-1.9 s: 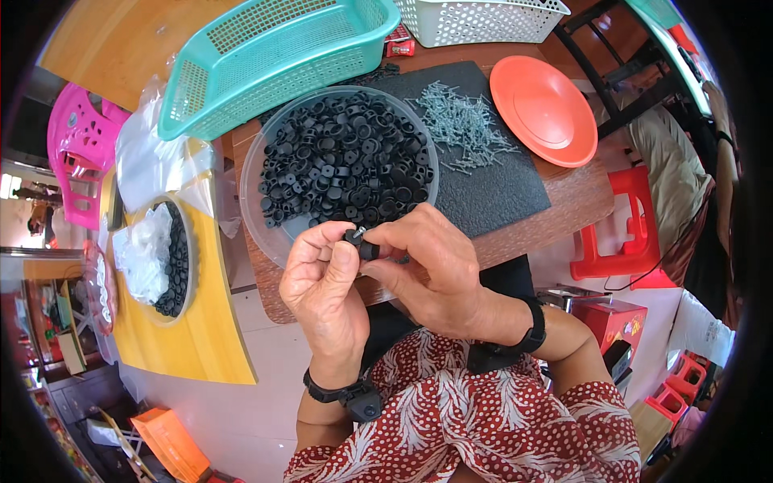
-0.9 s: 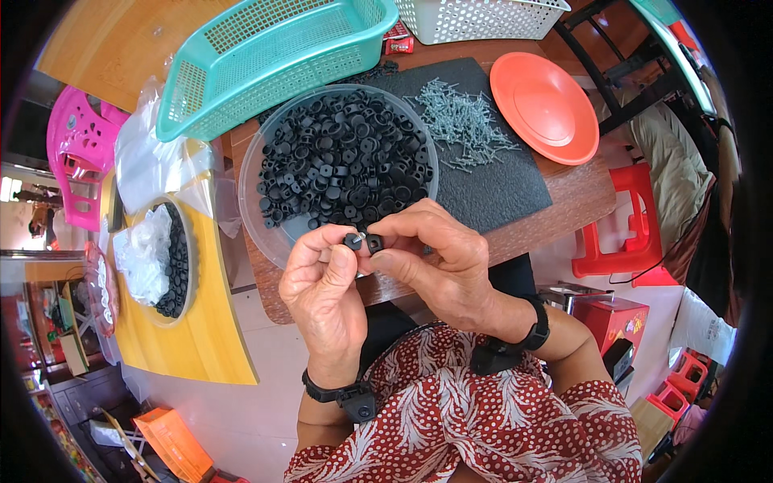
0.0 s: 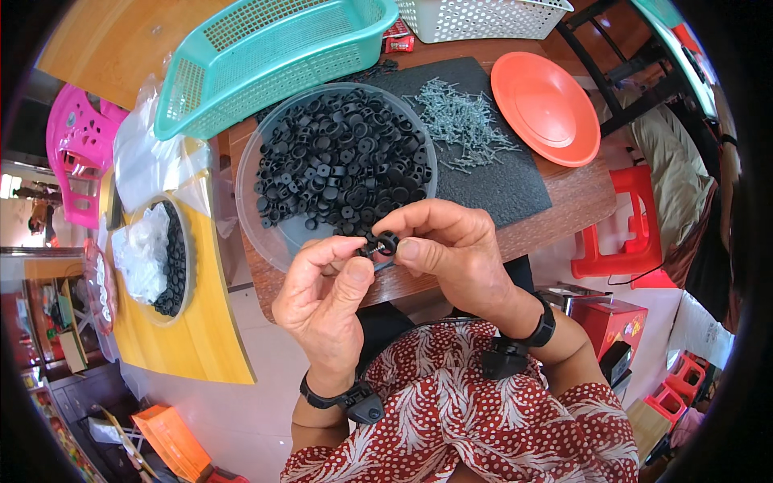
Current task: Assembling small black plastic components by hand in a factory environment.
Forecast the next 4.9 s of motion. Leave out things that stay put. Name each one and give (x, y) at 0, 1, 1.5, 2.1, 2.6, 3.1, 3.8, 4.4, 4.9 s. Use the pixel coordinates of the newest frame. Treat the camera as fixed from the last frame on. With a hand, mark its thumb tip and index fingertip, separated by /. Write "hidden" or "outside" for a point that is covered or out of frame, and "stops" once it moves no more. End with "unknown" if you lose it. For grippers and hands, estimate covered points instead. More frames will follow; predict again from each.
black plastic part with metal pin: (367, 250) (372, 251) (379, 253) (389, 254) (392, 256) (398, 258) (473, 50) hidden hidden
black plastic cap: (386, 243) (382, 245) (382, 251) (391, 252) (393, 255) (400, 258) (473, 49) hidden hidden
left hand: (364, 260)/(347, 242) (381, 257)/(360, 245) (390, 268)/(363, 242) (401, 267)/(375, 235) (408, 265)/(380, 253) (421, 275)/(380, 262) (293, 247)/(280, 237) (310, 237)/(301, 230) (311, 235)/(302, 228)
right hand: (401, 249)/(382, 229) (395, 253)/(378, 232) (396, 254)/(386, 238) (402, 255)/(398, 243) (404, 256)/(406, 249) (411, 258)/(413, 251) (479, 38)/(463, 43) outside (478, 169)/(474, 164)

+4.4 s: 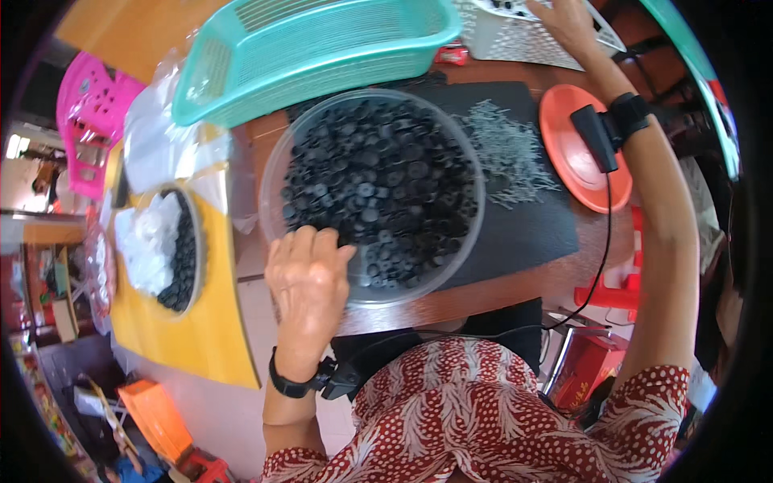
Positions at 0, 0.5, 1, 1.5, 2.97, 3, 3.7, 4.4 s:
small black plastic wheel: hidden (340, 241) (367, 271) (384, 291) (400, 294) (400, 293) (415, 301) (414, 304)
left hand: (341, 252)/(332, 244) (342, 251)/(334, 243) (369, 280)/(360, 261) (380, 298)/(372, 272) (386, 306)/(390, 279) (387, 305)/(391, 277) (410, 313)/(402, 277) (420, 320)/(402, 284)
right hand: (531, 5)/outside (522, 209)/(521, 203) (514, 220)/(522, 222) (507, 220)/(515, 217) (494, 210)/(497, 210) (497, 211)/(500, 212) (448, 311)/(459, 305) (439, 305)/(444, 294)

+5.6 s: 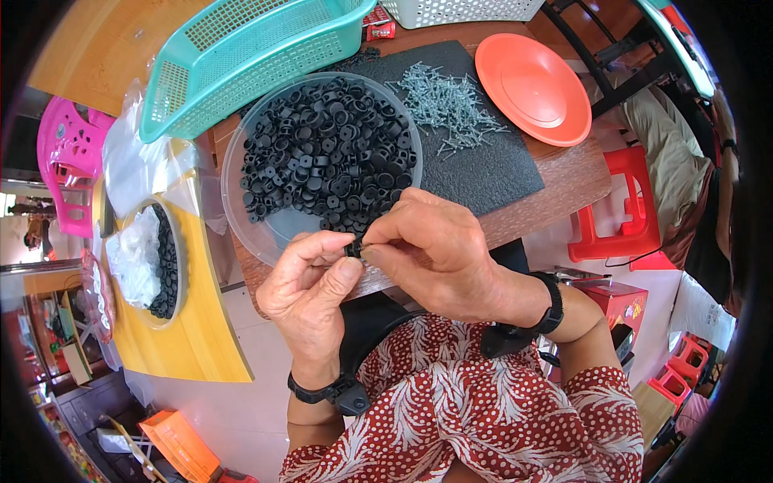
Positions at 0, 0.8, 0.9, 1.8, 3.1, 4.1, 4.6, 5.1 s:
small black plastic wheel: (354, 249) (355, 250) (351, 247) (334, 234) (324, 226) (343, 237) (350, 235) (356, 235)
small metal pin: (361, 249) (363, 248) (362, 245) (347, 230) (335, 220) (354, 232) (358, 231) hidden
black plastic cap: hidden hidden hidden (385, 191) (348, 232) (367, 225) stops
left hand: (355, 259)/(338, 234) (364, 259)/(344, 239) (357, 255)/(339, 236) (338, 242)/(322, 223) (325, 235)/(307, 217) (345, 246)/(321, 225) (360, 245)/(335, 229) (364, 242)/(341, 229)
right hand: (374, 250)/(378, 240) (378, 257)/(383, 247) (384, 246)/(388, 230) (396, 199)/(391, 180) (364, 240)/(359, 220) (380, 233)/(363, 209) stops

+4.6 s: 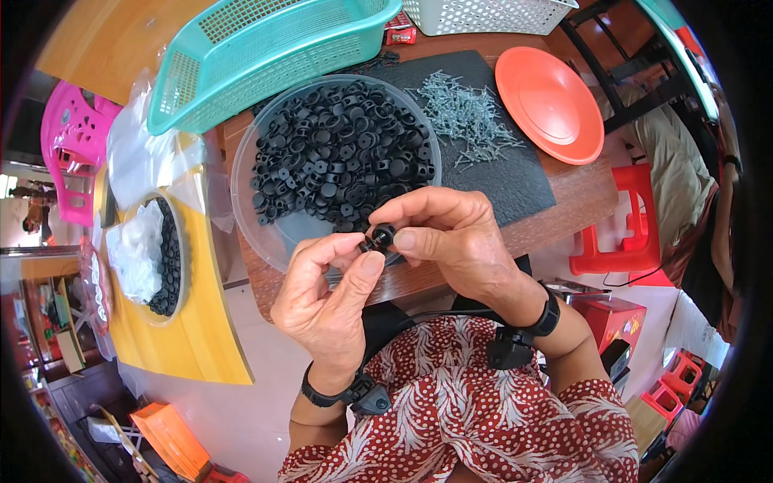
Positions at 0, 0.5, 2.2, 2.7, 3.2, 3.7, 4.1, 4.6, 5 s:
small black plastic wheel: (367, 244) (373, 244) (383, 252) (385, 255) (386, 251) (389, 253) (391, 250) (391, 241) (389, 220)
black plastic cap: (383, 235) (382, 236) (385, 250) (386, 252) (388, 249) (390, 251) (392, 249) (392, 239) (390, 217)
left hand: (377, 255)/(352, 237) (381, 252)/(358, 237) (395, 270)/(369, 231) (395, 270)/(377, 238) (403, 272)/(383, 244) (403, 270)/(381, 246) (412, 265)/(383, 248) (414, 254)/(379, 237) (388, 252)/(373, 222)
right hand: (396, 242)/(380, 218) (398, 243)/(381, 221) (397, 244)/(389, 237) (398, 250)/(388, 241) (398, 244)/(390, 236) (401, 245)/(391, 235) (403, 244)/(399, 237) (403, 234)/(403, 228) (405, 220)/(400, 204)

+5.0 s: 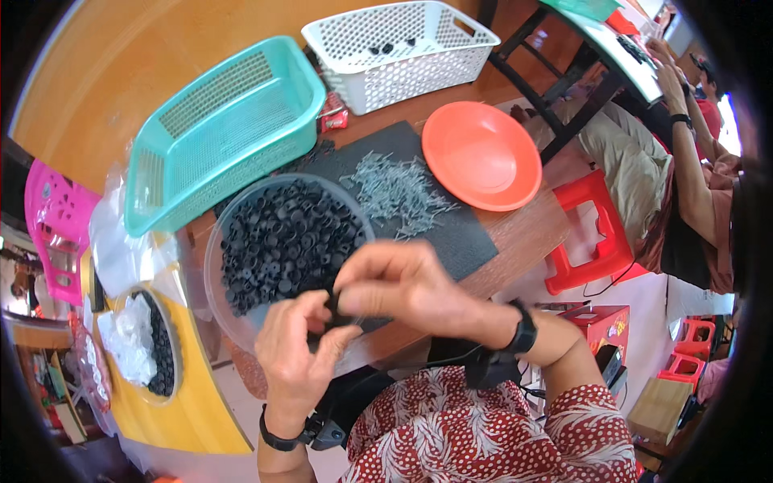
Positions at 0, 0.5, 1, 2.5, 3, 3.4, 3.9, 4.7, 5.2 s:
small black plastic wheel: hidden hidden hidden (322, 334) (330, 333) (339, 335) (338, 330) (336, 330) (332, 328)
left hand: (343, 327)/(323, 305) (282, 331)/(271, 319) (292, 321)/(286, 316) (324, 344)/(312, 320) (340, 342)/(320, 322) (350, 344)/(331, 325) (343, 342)/(332, 319) (342, 340)/(325, 318) (335, 336)/(322, 323)
right hand: (348, 301)/(342, 287) (398, 36)/(403, 29) (424, 161)/(419, 154) (359, 327)/(352, 321) (351, 339)/(349, 331) (356, 330)/(356, 326) (355, 325)/(353, 320) (350, 325)/(352, 317) (349, 321)/(347, 310)

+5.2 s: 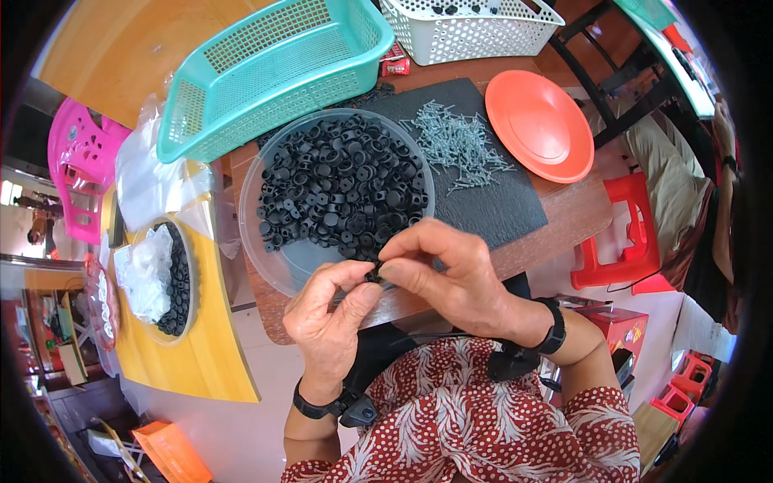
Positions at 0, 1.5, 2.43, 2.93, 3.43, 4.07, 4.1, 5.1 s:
small black plastic wheel: (373, 277) (339, 250) (341, 262) (360, 270) (365, 270) stops
small metal pin: (379, 272) (345, 243) (345, 258) (369, 267) (374, 264) hidden hidden hidden
black plastic cap: hidden (361, 252) (368, 265) (379, 261) (381, 260) (377, 260) stops
left hand: (375, 286)/(363, 269) (339, 257)/(332, 240) (335, 270)/(336, 253) (355, 279)/(342, 259) (368, 281)/(342, 263) (373, 279)/(347, 265) (374, 279)/(348, 265) (380, 283)/(353, 269)
right hand: (396, 269)/(396, 257) (377, 263)/(374, 246) (377, 278)/(376, 255) (390, 273)/(379, 245) (392, 266)/(377, 244) (387, 266)/(373, 245) stops

